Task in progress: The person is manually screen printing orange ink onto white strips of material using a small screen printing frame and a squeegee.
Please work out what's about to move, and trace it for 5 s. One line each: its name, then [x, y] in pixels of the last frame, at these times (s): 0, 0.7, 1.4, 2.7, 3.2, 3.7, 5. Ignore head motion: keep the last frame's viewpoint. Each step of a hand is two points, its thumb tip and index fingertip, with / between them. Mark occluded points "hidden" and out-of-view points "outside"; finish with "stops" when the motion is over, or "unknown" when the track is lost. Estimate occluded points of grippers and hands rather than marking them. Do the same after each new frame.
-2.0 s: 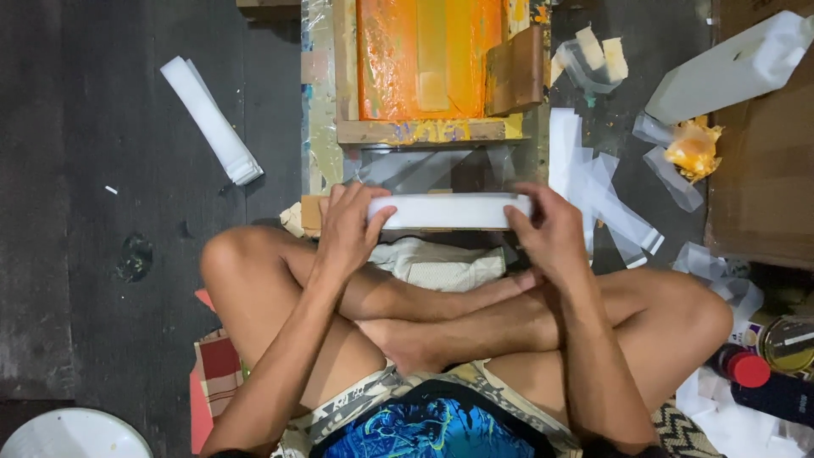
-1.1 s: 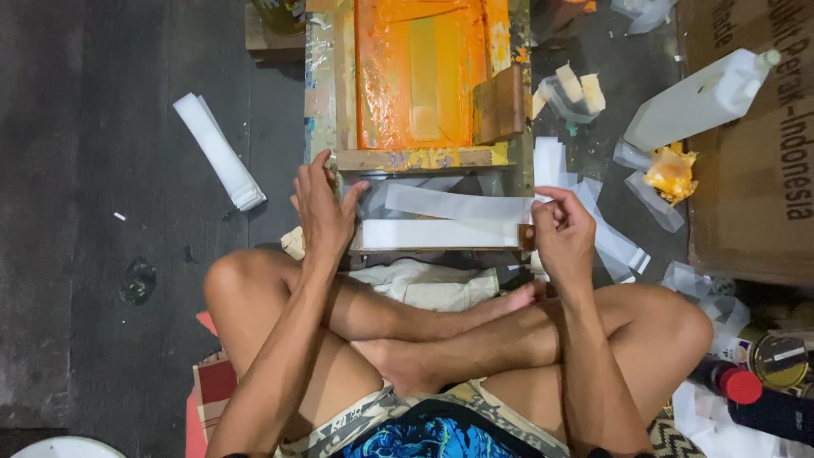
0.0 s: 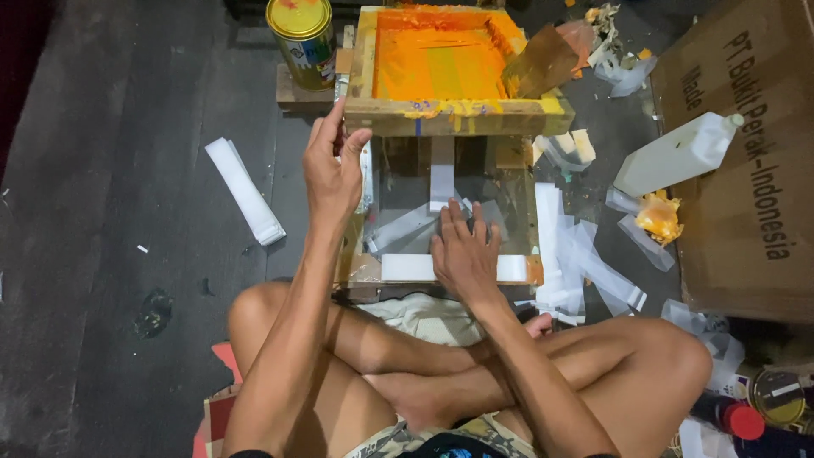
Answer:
wooden screen printing frame with orange ink: [445, 64] [443, 75] [438, 115] [413, 104] stops
wooden squeegee: [541, 62] [541, 62] [541, 62] [413, 143] [418, 91] [407, 154] [411, 145]
left hand: [369, 128]/[345, 96] [369, 128]/[344, 97] [376, 215]/[363, 192] [369, 134]/[349, 129] stops
right hand: [438, 235]/[444, 206] [448, 242]/[448, 214] [461, 246]/[455, 226] [438, 173]/[415, 150] [431, 125]/[427, 107] [433, 181]/[423, 161] [433, 168]/[426, 149]

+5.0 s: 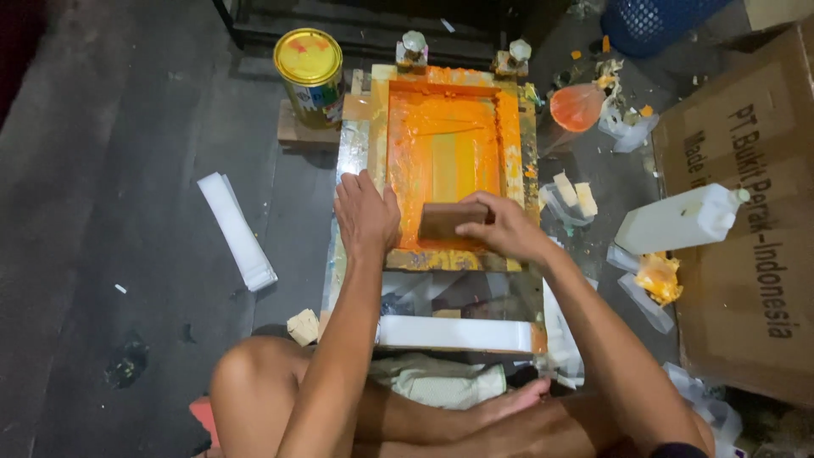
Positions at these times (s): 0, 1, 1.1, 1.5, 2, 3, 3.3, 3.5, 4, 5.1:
wooden squeegee: [454, 223] [452, 226] [450, 191] [453, 170] [457, 224] [452, 220] [453, 128] [449, 161] [454, 225] [457, 201]
right hand: [463, 232]/[456, 211] [458, 232]/[458, 214] [457, 202]/[459, 180] [456, 187]/[464, 169] [460, 237]/[460, 216] [454, 233]/[455, 205] [453, 142]/[461, 123] [452, 176]/[459, 156] [457, 234]/[456, 212] [462, 212]/[456, 192]

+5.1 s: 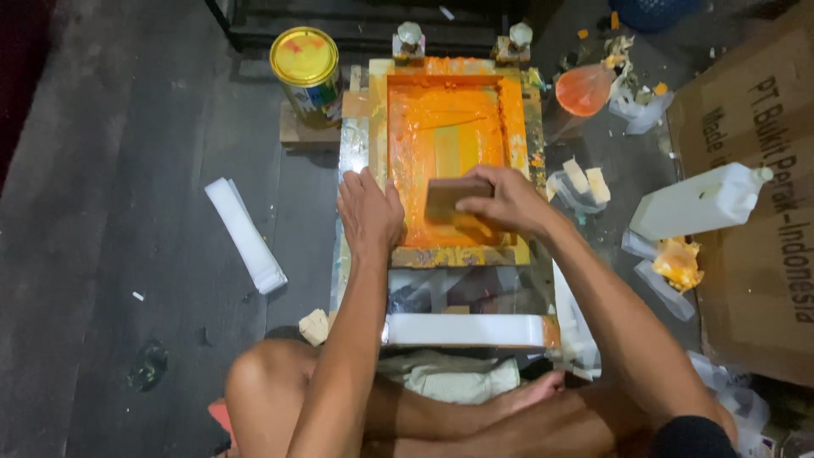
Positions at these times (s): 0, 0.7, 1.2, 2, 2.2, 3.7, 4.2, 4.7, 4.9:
wooden squeegee: [458, 198] [454, 226] [455, 133] [451, 189] [451, 130] [456, 221] [450, 150] [456, 209] [458, 230]
right hand: [463, 209]/[456, 189] [460, 227]/[455, 210] [462, 142]/[457, 126] [461, 199]/[458, 177] [452, 144]/[455, 123] [466, 233]/[462, 211] [457, 168]/[458, 145] [465, 225]/[463, 205] [465, 236]/[459, 216]

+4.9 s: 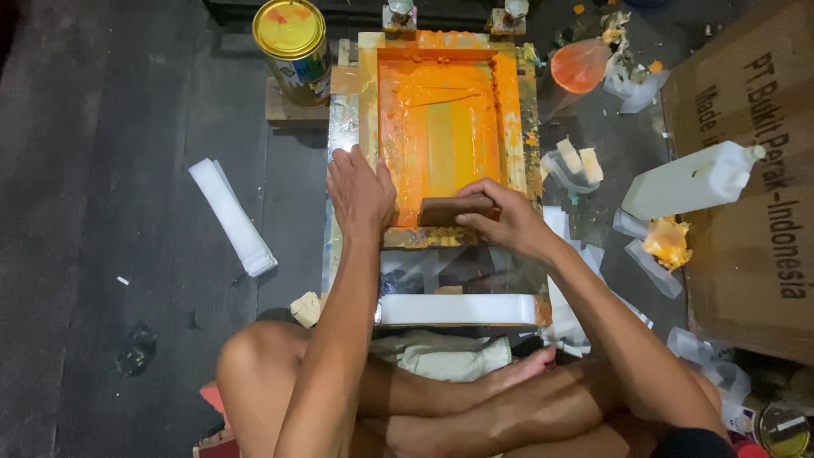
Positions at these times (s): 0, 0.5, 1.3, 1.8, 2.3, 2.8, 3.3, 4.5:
wooden squeegee: [455, 212] [449, 97] [448, 168] [445, 142] [450, 186] [446, 147] [448, 187] [444, 117]
right hand: [463, 219]/[457, 198] [448, 116]/[451, 93] [456, 180]/[452, 161] [452, 167]/[447, 141] [463, 194]/[455, 176] [453, 169]/[448, 141] [456, 198]/[455, 176] [448, 134]/[450, 111]

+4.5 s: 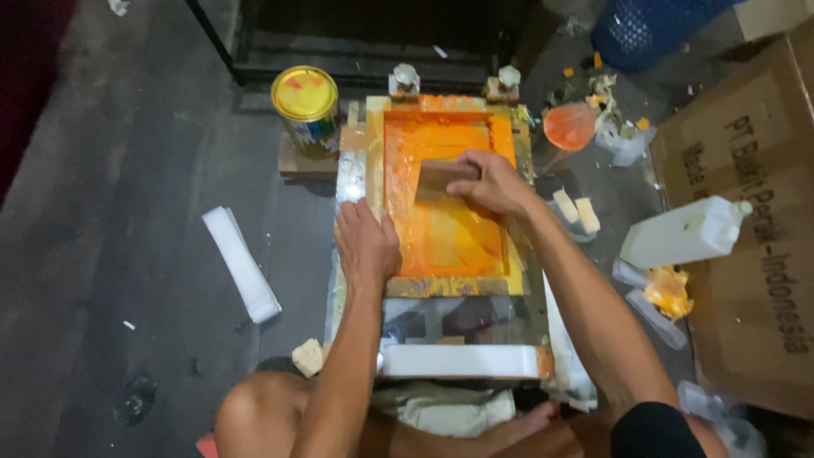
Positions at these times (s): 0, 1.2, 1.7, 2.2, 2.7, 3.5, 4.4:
wooden screen printing frame with orange ink: [441, 193] [441, 193] [453, 194] [465, 177] [462, 180] [454, 188] [454, 188]
wooden squeegee: [446, 182] [514, 223] [527, 229] stops
thin white strip: hidden hidden hidden [463, 271] [441, 300] [385, 283] [226, 260]
left hand: [389, 215]/[369, 206] [394, 213]/[370, 202] [413, 296]/[378, 250] [419, 251]/[376, 214] [416, 262]/[376, 224] [336, 277]/[341, 273] [212, 256]/[216, 258]
right hand: [450, 194]/[452, 173] [519, 246]/[542, 219] [537, 293]/[555, 272] [465, 328]/[460, 300] [461, 340]/[463, 338] [466, 302]/[466, 293] [259, 281]/[263, 271]

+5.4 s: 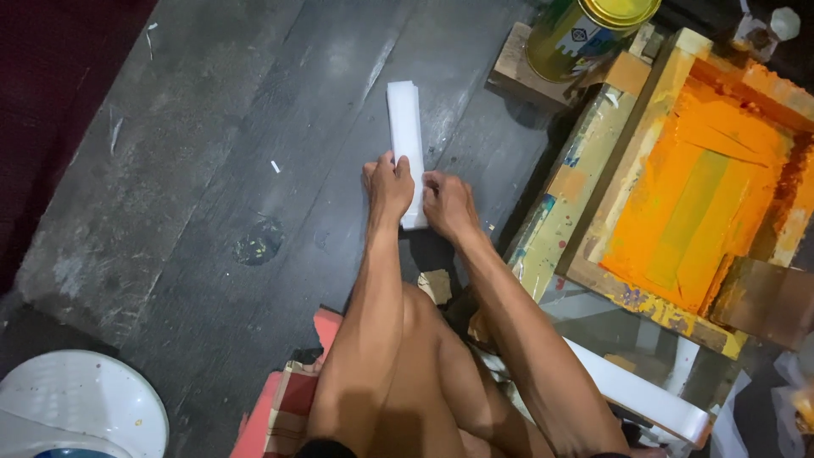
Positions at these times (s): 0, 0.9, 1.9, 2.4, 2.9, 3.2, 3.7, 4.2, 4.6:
wooden screen printing frame with orange ink: [702, 197] [702, 197] [702, 197] [715, 210] [785, 206] [789, 203] [793, 198] [763, 197] [700, 211]
thin white strip: hidden [638, 420] [693, 449] [725, 430] [740, 371] [724, 337] [720, 326] [706, 341] hidden
left hand: [403, 159]/[392, 154] [586, 416]/[589, 361] [619, 358]/[596, 328] [634, 331]/[629, 292] [751, 328]/[757, 271] [770, 326]/[771, 260] [770, 318]/[769, 254] [709, 319]/[707, 261] [605, 326]/[606, 290]
right hand: [428, 190]/[422, 182] [610, 404]/[632, 386] outside/[759, 452] outside/[732, 441] [655, 410]/[662, 376] [657, 376]/[659, 349] [655, 376]/[658, 353] [665, 406]/[666, 383] [664, 413]/[667, 392]

